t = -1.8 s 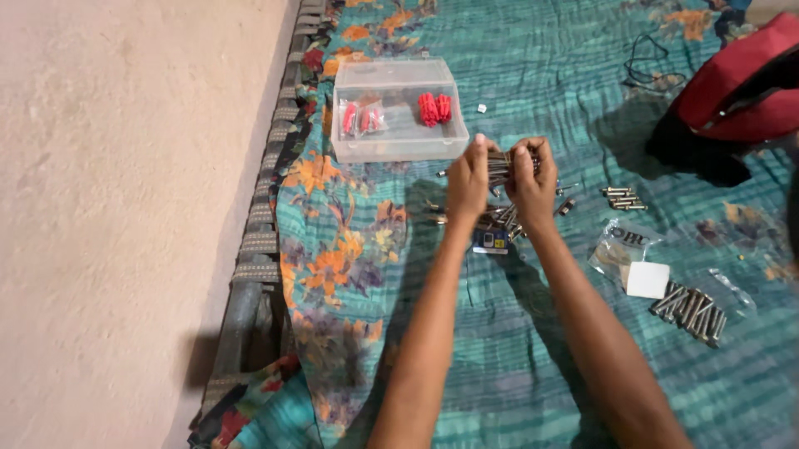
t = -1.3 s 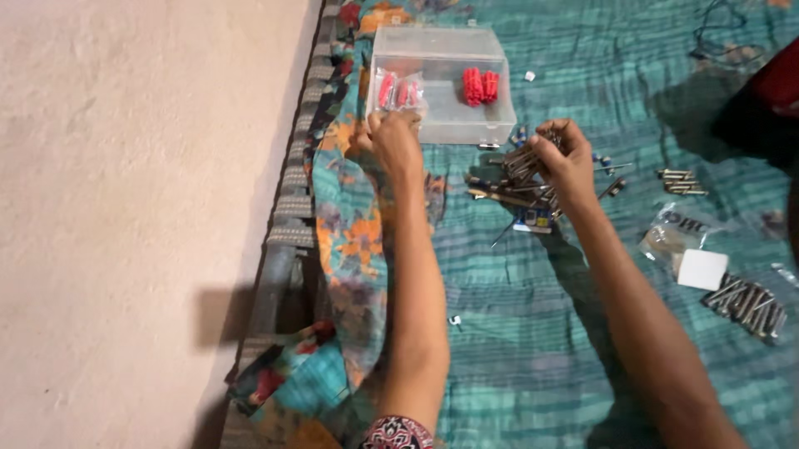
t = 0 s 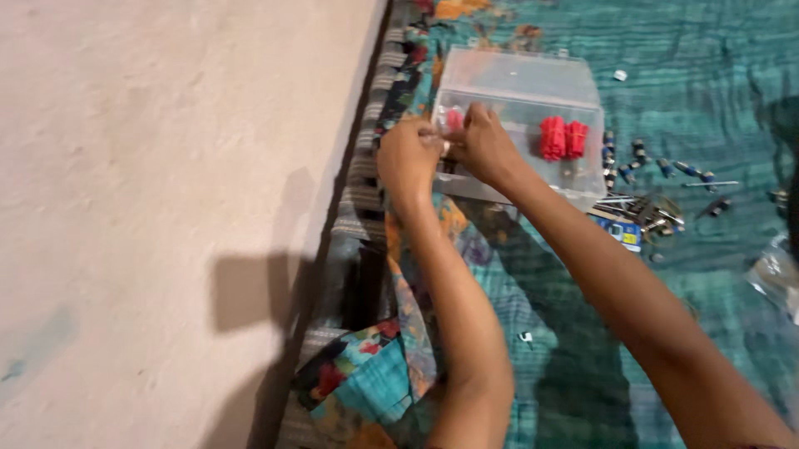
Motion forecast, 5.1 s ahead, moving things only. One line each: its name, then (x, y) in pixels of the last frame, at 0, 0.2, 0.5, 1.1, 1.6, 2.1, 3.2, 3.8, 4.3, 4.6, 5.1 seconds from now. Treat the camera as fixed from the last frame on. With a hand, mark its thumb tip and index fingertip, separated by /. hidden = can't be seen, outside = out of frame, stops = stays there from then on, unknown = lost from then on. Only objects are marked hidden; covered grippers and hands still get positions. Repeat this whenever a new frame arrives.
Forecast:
bunch of dark screws: (449, 160) (456, 160) (469, 160) stops
bunch of long silver screws: hidden hidden hidden hidden hidden hidden (680, 153) (673, 147) (669, 149) (664, 144) (645, 180)
left hand: (449, 141)/(441, 126) (527, 130)/(515, 110) (613, 168)/(623, 163) (579, 155)/(590, 149) (605, 178)/(612, 176) (609, 175)/(612, 174) (675, 146)/(670, 144) (670, 133)/(665, 136) (681, 144)/(668, 134) (673, 144)/(665, 130) (647, 192)/(644, 181)
right hand: (452, 147)/(448, 136) (532, 127)/(531, 112) (693, 172)/(687, 159) (701, 212)/(696, 193) (703, 176)/(699, 167) (700, 157)/(708, 143) (693, 156)/(699, 119) (680, 159)/(686, 122) (676, 156)/(710, 96) (664, 153)/(702, 98) (627, 201)/(641, 188)

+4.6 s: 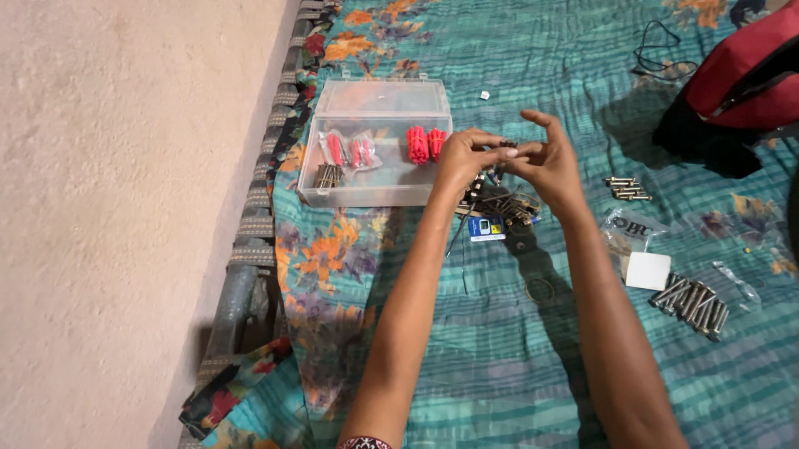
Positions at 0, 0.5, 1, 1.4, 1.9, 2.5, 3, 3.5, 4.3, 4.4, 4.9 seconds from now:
bunch of long silver screws: (506, 153) (499, 186) (478, 158) (499, 163) (502, 162) (510, 161) (515, 160) (517, 164) (518, 161) (518, 161) (528, 149)
left hand: (512, 153)/(507, 143) (501, 196)/(499, 186) (487, 158)/(480, 149) (511, 166)/(505, 158) (511, 157)/(506, 152) (515, 151)/(511, 150) (521, 149)/(516, 146) (516, 153)/(517, 145) (516, 161)/(514, 166) (515, 160)/(517, 161) (540, 155)/(531, 134)
right hand: (504, 161)/(524, 115) (490, 205)/(501, 193) (494, 198)/(495, 193) (508, 187)/(510, 177) (497, 204)/(499, 200) (527, 153)/(524, 129) (528, 150)/(525, 139) (524, 155)/(521, 133) (523, 159)/(513, 143) (524, 160)/(515, 145) (544, 134)/(543, 124)

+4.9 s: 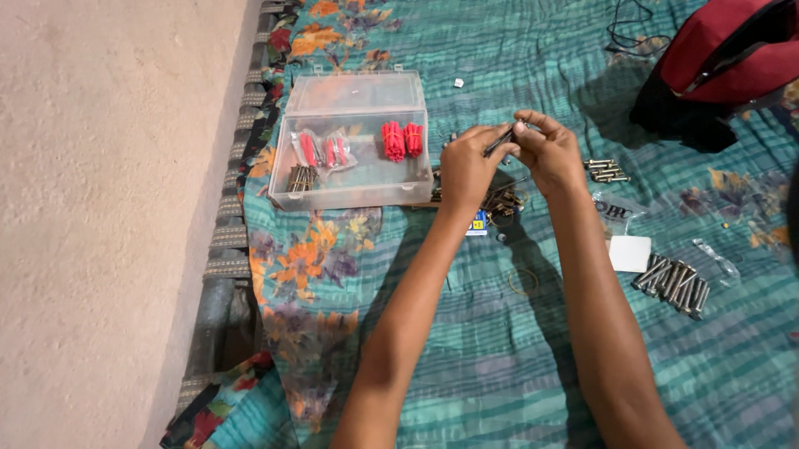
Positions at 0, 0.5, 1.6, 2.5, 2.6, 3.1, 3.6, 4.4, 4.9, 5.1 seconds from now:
bunch of long silver screws: (504, 138) (510, 129) (509, 132) (499, 137) (492, 135) (489, 133) (489, 133) (489, 134) (498, 117) (504, 122)
left hand: (516, 144)/(506, 124) (502, 136)/(506, 118) (503, 137)/(498, 127) (485, 137)/(482, 131) (480, 133)/(478, 125) (474, 132)/(473, 124) (474, 133)/(472, 125) (472, 133)/(471, 126) (479, 121)/(476, 115) (488, 122)/(484, 114)
right hand: (519, 123)/(517, 113) (529, 122)/(528, 116) (514, 124)/(508, 106) (516, 129)/(506, 127) (520, 156)/(517, 148) (509, 177)/(508, 166) (506, 173)/(512, 165) (510, 154)/(515, 149) (508, 132)/(506, 134) (502, 134)/(499, 132)

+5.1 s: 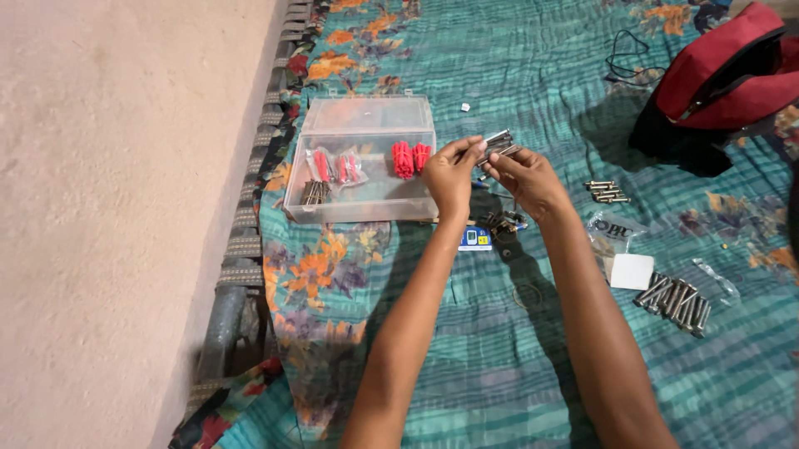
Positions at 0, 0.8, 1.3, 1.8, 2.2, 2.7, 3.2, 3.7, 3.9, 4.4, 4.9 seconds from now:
clear plastic box with hinged lid: (363, 161) (363, 161) (352, 151) stops
bunch of long silver screws: (497, 145) (499, 158) (490, 164) (495, 171) (495, 173) (498, 176) (499, 176) (495, 174) (489, 175) (487, 181) (505, 178)
left hand: (482, 145)/(478, 138) (490, 165)/(488, 152) (418, 160)/(419, 158) (436, 170)/(431, 157) (454, 184)/(453, 185) (451, 187)/(453, 187) (452, 186)/(452, 186) (465, 158)/(465, 145) (473, 164)/(482, 151) (475, 182)/(483, 171) (448, 202)/(451, 199)
right hand: (495, 156)/(493, 154) (502, 147)/(501, 152) (496, 154)/(499, 158) (499, 162)/(501, 165) (500, 164)/(501, 165) (502, 168)/(501, 171) (504, 171)/(503, 173) (496, 171)/(497, 170) (487, 174)/(487, 172) (486, 177)/(486, 178) (511, 175)/(513, 175)

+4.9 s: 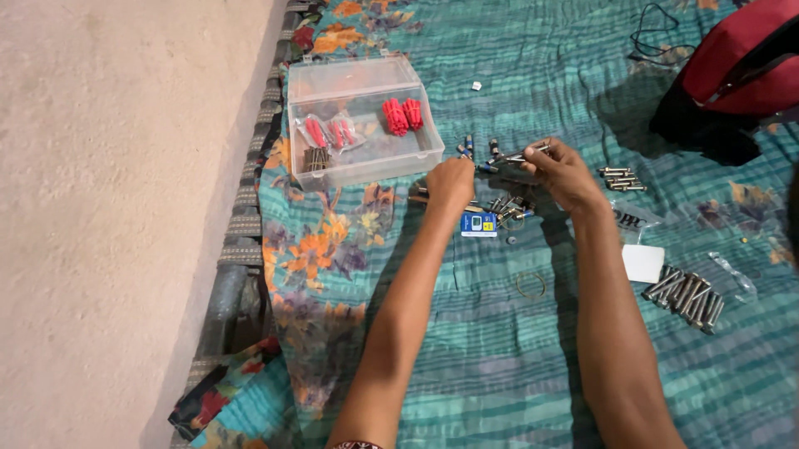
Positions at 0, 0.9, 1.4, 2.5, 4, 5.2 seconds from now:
bunch of long silver screws: (522, 155) (514, 150) (522, 151) (500, 167) (495, 161) (534, 158)
left hand: (460, 179)/(463, 175) (490, 151)/(488, 151) (465, 195)/(477, 183) (485, 152)/(484, 151) (484, 161)/(486, 151) (495, 153)/(494, 146)
right hand: (528, 151)/(530, 151) (522, 148)/(521, 146) (526, 144)/(528, 146) (492, 166)/(494, 167) (491, 158)/(489, 152) (542, 154)/(541, 152)

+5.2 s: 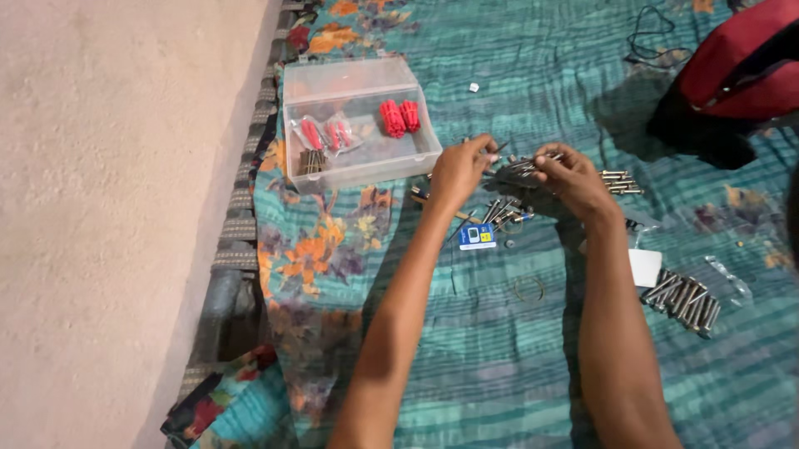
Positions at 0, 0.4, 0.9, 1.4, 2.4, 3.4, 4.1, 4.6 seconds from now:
bunch of long silver screws: (531, 163) (529, 165) (537, 162) (533, 166) (517, 181) (551, 164) (528, 169) (529, 147)
left hand: (492, 159)/(491, 152) (512, 166)/(512, 159) (508, 202)/(495, 195) (504, 199)/(498, 195) (522, 172)/(517, 166) (488, 210)/(482, 193) (511, 170)/(511, 160) (517, 141)/(500, 134)
right hand: (539, 160)/(538, 158) (529, 160)/(526, 159) (544, 150)/(542, 150) (541, 157)/(538, 158) (513, 183)/(507, 171) (553, 155)/(550, 153) (529, 164)/(525, 160) (524, 143)/(522, 140)

